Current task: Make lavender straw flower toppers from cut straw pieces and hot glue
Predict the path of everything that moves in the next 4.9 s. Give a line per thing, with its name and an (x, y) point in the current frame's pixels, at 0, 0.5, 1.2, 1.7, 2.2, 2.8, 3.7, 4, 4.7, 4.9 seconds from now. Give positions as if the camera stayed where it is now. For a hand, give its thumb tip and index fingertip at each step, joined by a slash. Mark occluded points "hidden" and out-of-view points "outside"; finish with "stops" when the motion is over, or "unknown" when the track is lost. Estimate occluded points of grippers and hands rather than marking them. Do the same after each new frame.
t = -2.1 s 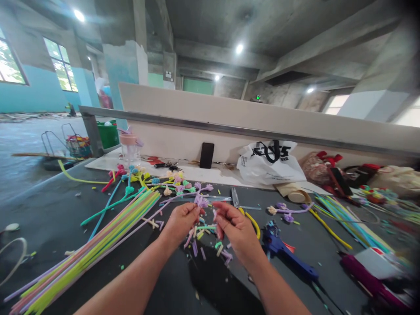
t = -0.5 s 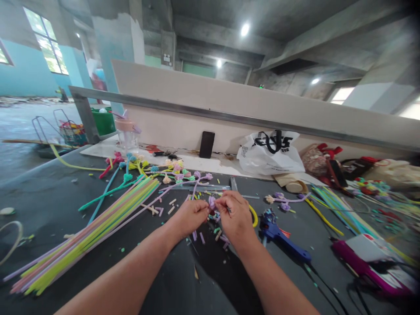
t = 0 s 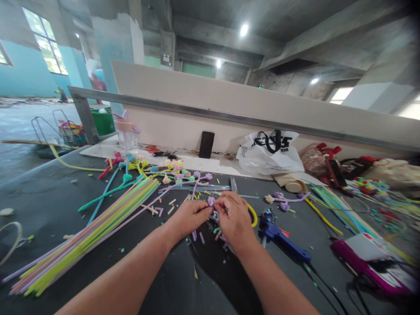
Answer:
lavender straw flower on a long stem: (211, 201) (212, 202) (210, 202) (208, 198) (210, 201) (213, 203) (224, 212) (206, 193) (197, 185) (196, 184)
right hand: (217, 203)/(214, 206) (228, 196)/(222, 191) (217, 202)/(214, 204) (229, 198)/(225, 191) (226, 199)/(220, 194) (214, 216)/(209, 210) (214, 217)/(209, 219) (212, 210)/(205, 210) (214, 205)/(210, 201) (215, 206)/(209, 201)

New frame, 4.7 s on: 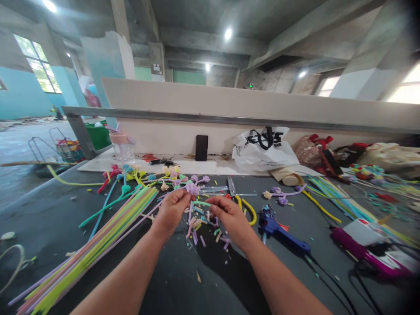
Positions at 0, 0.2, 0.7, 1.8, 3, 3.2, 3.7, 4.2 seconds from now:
lavender straw flower on a long stem: (192, 189) (191, 189) (191, 188) (183, 183) (188, 185) (189, 186) (193, 187) (198, 193)
left hand: (193, 194)/(194, 202) (191, 194)/(192, 202) (190, 196)/(191, 204) (181, 190)/(183, 198) (186, 192)/(185, 202) (188, 193)/(186, 203) (192, 193)/(192, 203) (196, 200)/(190, 211)
right hand: (211, 207)/(207, 204) (212, 208)/(206, 203) (223, 210)/(216, 211) (199, 234)/(194, 238) (203, 221)/(201, 215) (203, 220)/(200, 218) (207, 222)/(203, 219) (212, 208)/(212, 205)

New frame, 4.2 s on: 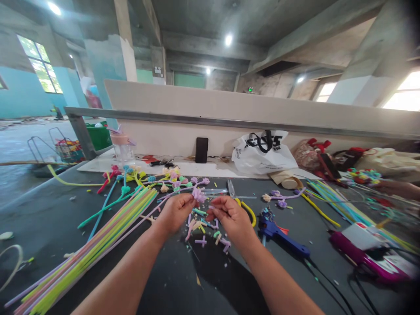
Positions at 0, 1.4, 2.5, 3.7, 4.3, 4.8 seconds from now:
lavender straw flower on a long stem: (198, 195) (208, 207) (207, 207) (206, 207) (208, 208) (209, 212)
left hand: (196, 201)/(190, 213) (203, 214)/(195, 225) (203, 213)/(198, 225) (206, 212)/(203, 223) (207, 214)/(200, 228) (206, 218)/(203, 227)
right hand: (212, 210)/(212, 206) (211, 210)/(214, 219) (210, 211)/(210, 213) (212, 210)/(212, 213) (213, 210)/(213, 217) (211, 225)/(210, 197)

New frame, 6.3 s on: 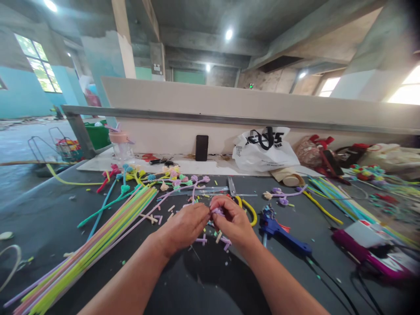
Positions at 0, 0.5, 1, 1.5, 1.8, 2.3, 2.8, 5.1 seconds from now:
lavender straw flower on a long stem: (216, 212) (210, 206) (212, 208) (189, 190) (187, 170) hidden hidden hidden
right hand: (216, 216)/(212, 211) (221, 214)/(217, 194) (224, 210)/(224, 210) (227, 207)/(225, 208) (218, 208)/(219, 207) unknown

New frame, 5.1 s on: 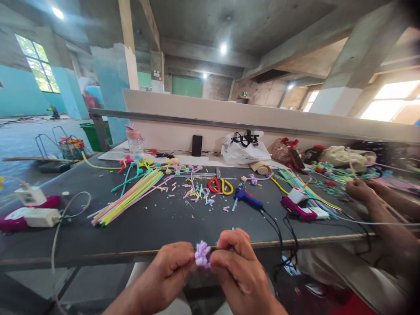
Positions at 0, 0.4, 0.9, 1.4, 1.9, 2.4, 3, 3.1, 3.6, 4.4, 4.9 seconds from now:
lavender straw flower on a long stem: (203, 255) (204, 257) (202, 262) (194, 270) (188, 269) (186, 268) (187, 266) (187, 267) (187, 298) (180, 254) (183, 262)
left hand: (199, 262)/(194, 281) (201, 265)/(198, 284) (196, 268)/(192, 285) (199, 276)/(187, 296) (188, 278)/(185, 296) (184, 281)/(180, 299) (183, 277)/(179, 295) (182, 276)/(178, 293) (178, 299)/outside (181, 259)/(180, 274) (186, 264)/(175, 282)
right hand: (218, 256)/(212, 267) (216, 258)/(210, 271) (216, 262)/(210, 275) (213, 258)/(207, 262) (201, 257)/(199, 266) (202, 268)/(199, 267) (206, 269)/(197, 283) (205, 270)/(195, 285) (195, 273)/(193, 282) (196, 246)/(191, 250) (188, 251)/(188, 261)

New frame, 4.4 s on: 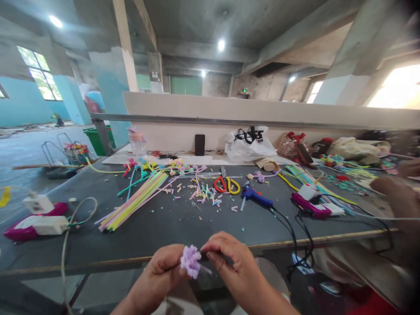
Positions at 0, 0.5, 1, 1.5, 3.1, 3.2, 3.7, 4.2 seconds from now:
lavender straw flower on a long stem: (191, 261) (195, 270) (194, 274) (190, 240) (205, 247) (204, 246) (198, 244) (201, 250)
left hand: (193, 267)/(193, 282) (199, 272)/(188, 291) (199, 277)/(195, 295) (191, 255)/(192, 264) (196, 263)/(203, 268) (195, 261)/(202, 268) (195, 246)/(191, 262) (197, 251)/(192, 268)
right hand: (208, 252)/(202, 256) (200, 258)/(201, 269) (201, 259)/(202, 272) (203, 251)/(198, 239) (202, 251)/(199, 248) (202, 250)/(199, 248) (206, 236)/(199, 233) (209, 244)/(196, 240)

